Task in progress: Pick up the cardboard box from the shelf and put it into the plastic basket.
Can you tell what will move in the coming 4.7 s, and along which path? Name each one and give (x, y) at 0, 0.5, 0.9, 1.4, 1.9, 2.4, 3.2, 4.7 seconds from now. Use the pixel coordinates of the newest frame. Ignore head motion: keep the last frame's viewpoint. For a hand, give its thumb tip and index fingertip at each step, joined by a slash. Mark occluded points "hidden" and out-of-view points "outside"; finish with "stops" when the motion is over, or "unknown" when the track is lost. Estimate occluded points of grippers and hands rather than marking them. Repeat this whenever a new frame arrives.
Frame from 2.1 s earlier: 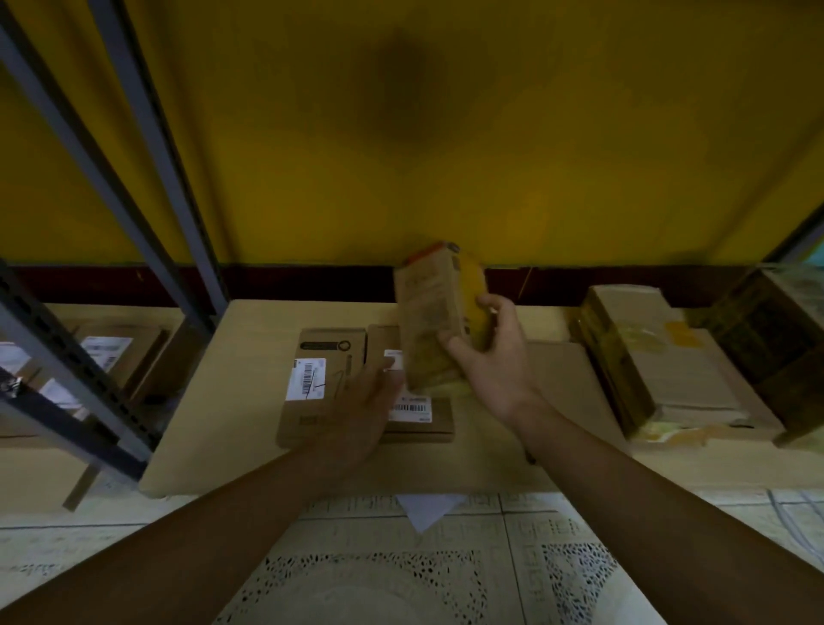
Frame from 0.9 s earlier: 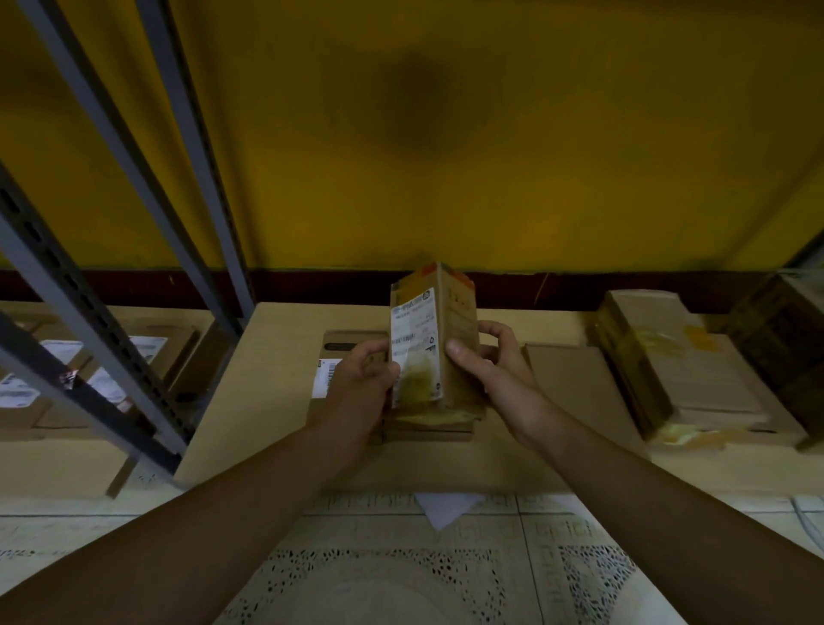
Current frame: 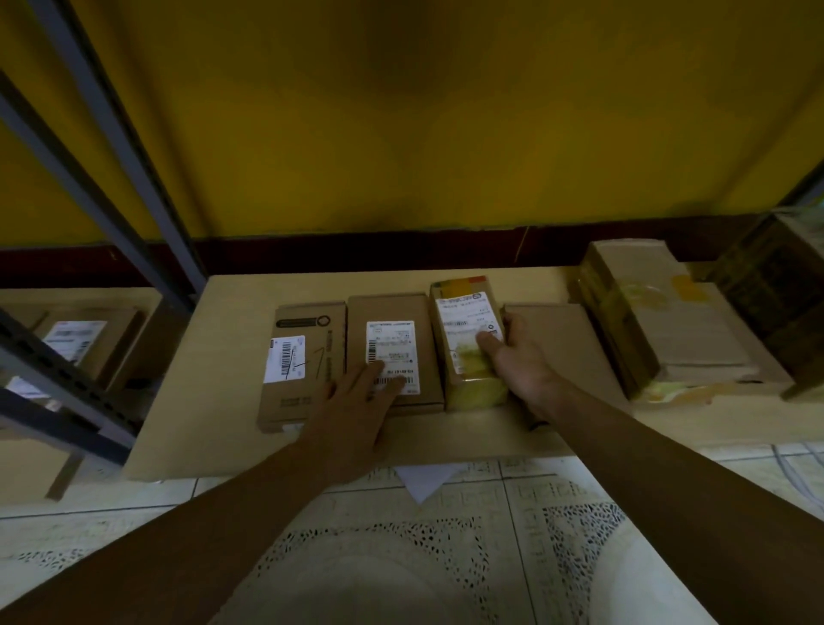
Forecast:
narrow cardboard box with yellow tape: (469, 340) (446, 324) stops
flat cardboard box with white label: (566, 354) (566, 354) (568, 379) (601, 279) (512, 270) (537, 276) (525, 358) (524, 365)
cardboard box with orange tape and red stickers: (663, 320) (663, 320) (663, 320) (663, 320) (663, 320) (663, 320) (663, 320) (613, 225)
left hand: (389, 433)/(399, 371) (383, 397)/(385, 387) (445, 447)/(440, 451) (456, 375)/(473, 371) (445, 310)/(402, 281) (488, 329)/(466, 267) (434, 414)/(455, 356) (534, 302)/(526, 298)
right hand: (480, 330)/(489, 318) (491, 319)/(502, 310) (530, 451)/(530, 382) (605, 291)/(622, 246) (592, 274)/(599, 246) (596, 315)/(614, 289) (554, 384)/(556, 371) (664, 284)/(698, 251)

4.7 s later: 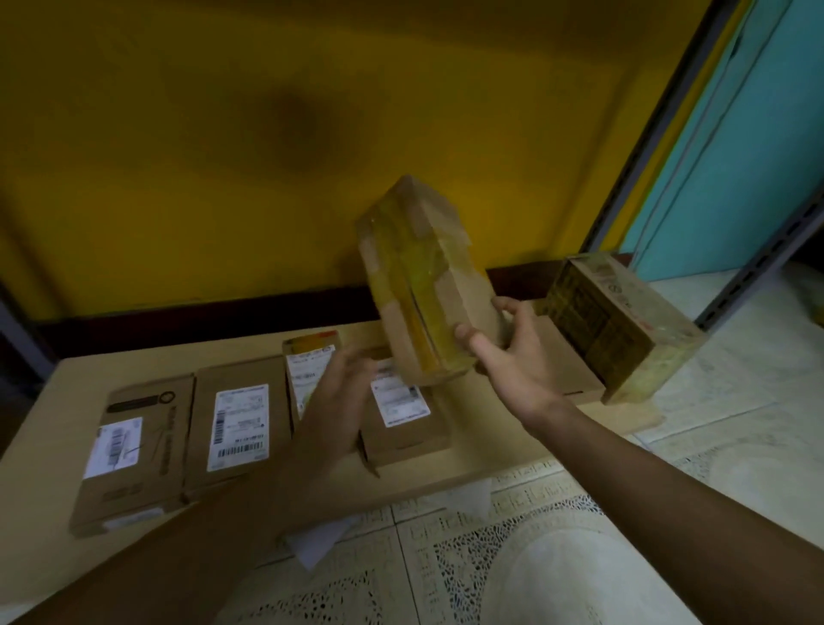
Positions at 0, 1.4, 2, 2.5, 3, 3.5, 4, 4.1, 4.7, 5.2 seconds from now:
cardboard box with orange tape and red stickers: (427, 280) (211, 349) outside hidden hidden hidden hidden hidden hidden hidden
left hand: (370, 349)/(372, 346) (217, 370)/(214, 348) outside unknown
right hand: (454, 325)/(488, 296) (316, 341)/(325, 362) outside unknown

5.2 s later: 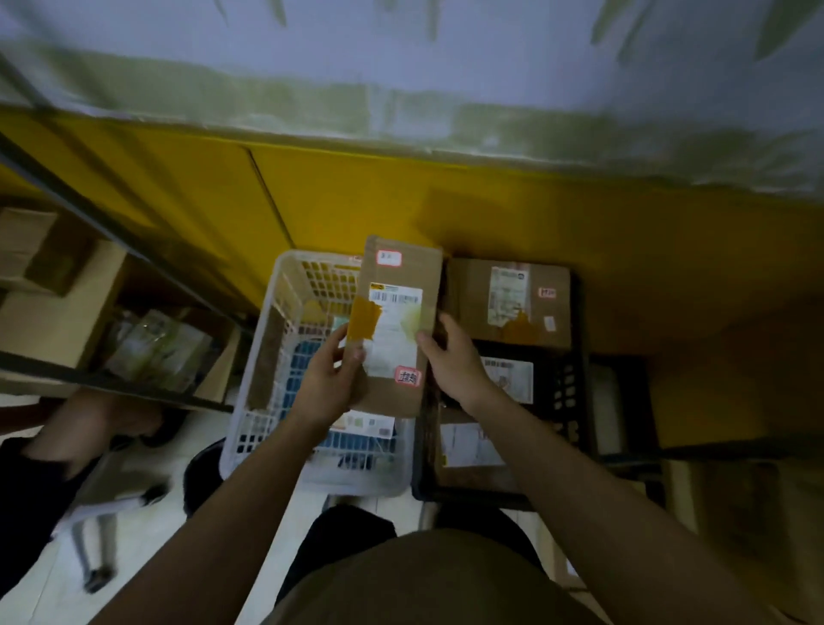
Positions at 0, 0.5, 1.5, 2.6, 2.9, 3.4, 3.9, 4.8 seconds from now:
cardboard box with orange tape and red stickers: (393, 326) (379, 320) (376, 335) hidden hidden hidden hidden hidden
right hand: (419, 329)/(425, 310) (403, 359)/(416, 340) (399, 400)/(418, 361) unknown

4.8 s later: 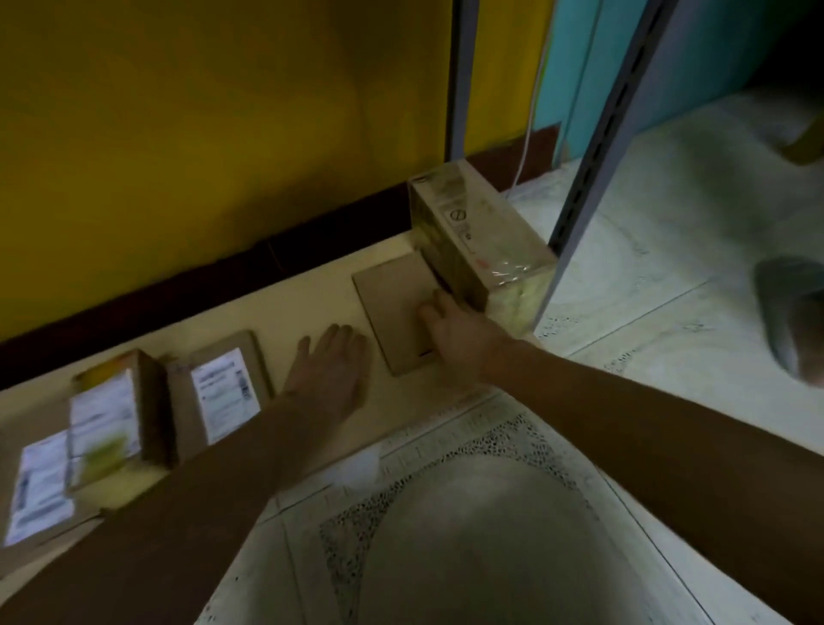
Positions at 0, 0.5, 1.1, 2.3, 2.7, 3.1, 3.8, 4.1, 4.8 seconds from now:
flat cardboard box with label and handwriting: (402, 309) (383, 330) (386, 318) (342, 340) (347, 347) (326, 362) (356, 364) stops
large printed cardboard box with clear tape: (480, 245) (480, 245) (480, 245) (480, 245) (480, 245) (480, 245) (468, 261) (464, 261) (411, 230)
left hand: (356, 387)/(362, 335) (349, 338)/(335, 342) (369, 352)/(377, 357) (323, 331)/(332, 320) (330, 347)/(329, 332) (306, 378)/(296, 347) (359, 342)/(353, 305) (428, 284)/(432, 277) (400, 284)/(376, 250)
right hand: (450, 344)/(431, 310) (428, 376)/(400, 349) (414, 328)/(430, 277) (406, 344)/(407, 300) (407, 348)/(402, 312) (385, 351)/(378, 342) (441, 238)/(446, 195) (477, 253)/(488, 228) (455, 237)/(473, 215)

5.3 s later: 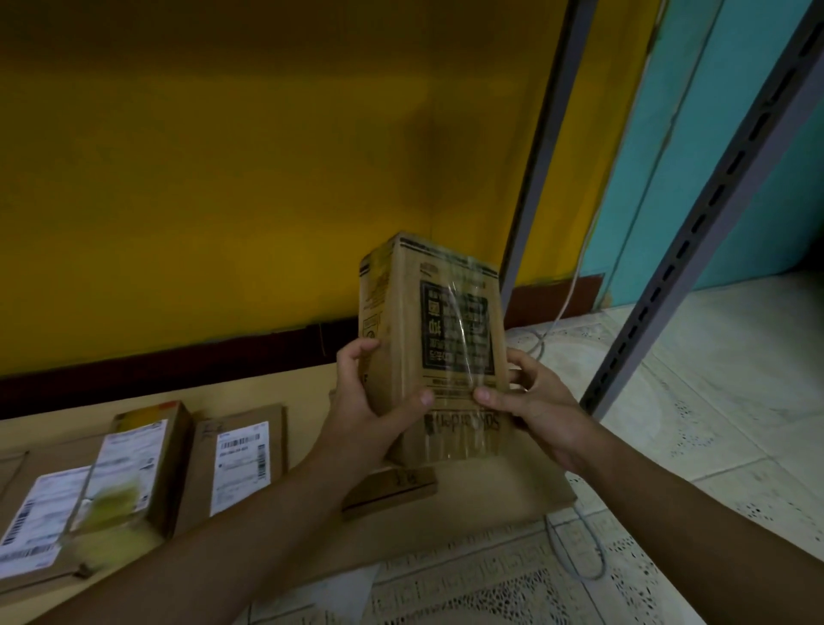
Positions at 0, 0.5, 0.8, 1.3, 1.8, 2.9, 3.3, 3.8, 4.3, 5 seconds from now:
large printed cardboard box with clear tape: (435, 348) (456, 361) (447, 369) (440, 366) (433, 371) (518, 380) (521, 381) (512, 374) hidden hidden
left hand: (434, 395)/(386, 340) (408, 385)/(384, 332) (396, 397)/(400, 342) (399, 358)/(391, 334) (406, 386)/(395, 334) (518, 388)/(492, 358) (482, 403)/(473, 381) (193, 515)/(190, 457) outside unknown
right hand: (469, 398)/(485, 351) (502, 343)/(498, 347) (501, 344)/(498, 351) (489, 340)/(472, 339) (480, 346)/(467, 338) (526, 384)/(523, 345) (536, 384)/(520, 339) (323, 420)/(316, 390) outside unknown

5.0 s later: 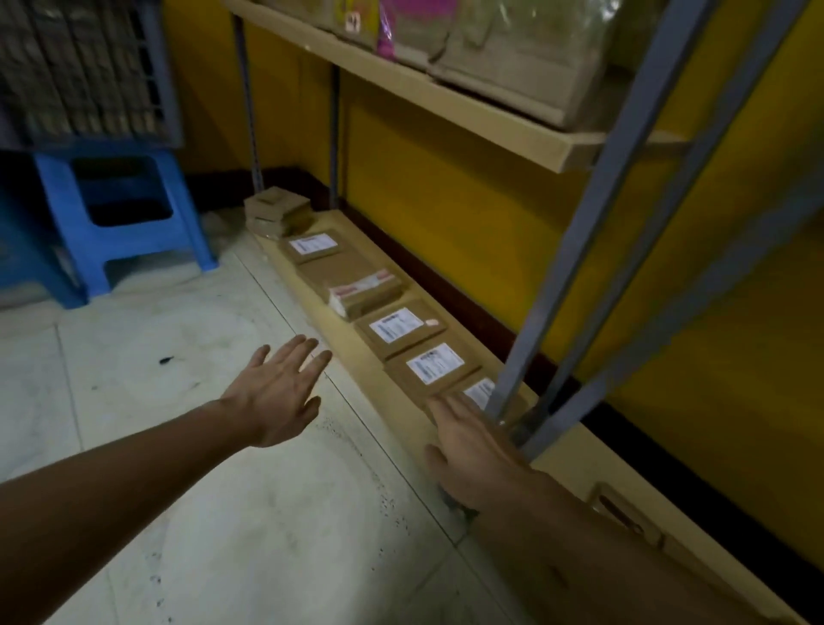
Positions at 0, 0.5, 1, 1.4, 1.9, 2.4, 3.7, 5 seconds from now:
flat cardboard box with red-bordered sticker: (487, 398) (487, 398) (487, 398) (487, 398) (473, 394) (446, 331) (475, 399) (436, 380)
flat cardboard box with scribbled label: (434, 365) (434, 365) (434, 365) (434, 365) (434, 365) (434, 365) (434, 365) (419, 328)
left hand: (325, 394)/(327, 341) (313, 334)/(313, 300) (309, 316)/(323, 289) (383, 365)/(406, 360) (389, 367)/(413, 364) (419, 317)/(426, 308) (399, 368)/(422, 350) (375, 296)/(381, 267)
right hand: (426, 436)/(427, 403) (374, 355)/(379, 336) (361, 331)/(375, 316) (457, 374)/(485, 374) (474, 377)/(511, 378) (475, 324)/(484, 322) (503, 388)/(507, 396) (420, 330)/(434, 320)

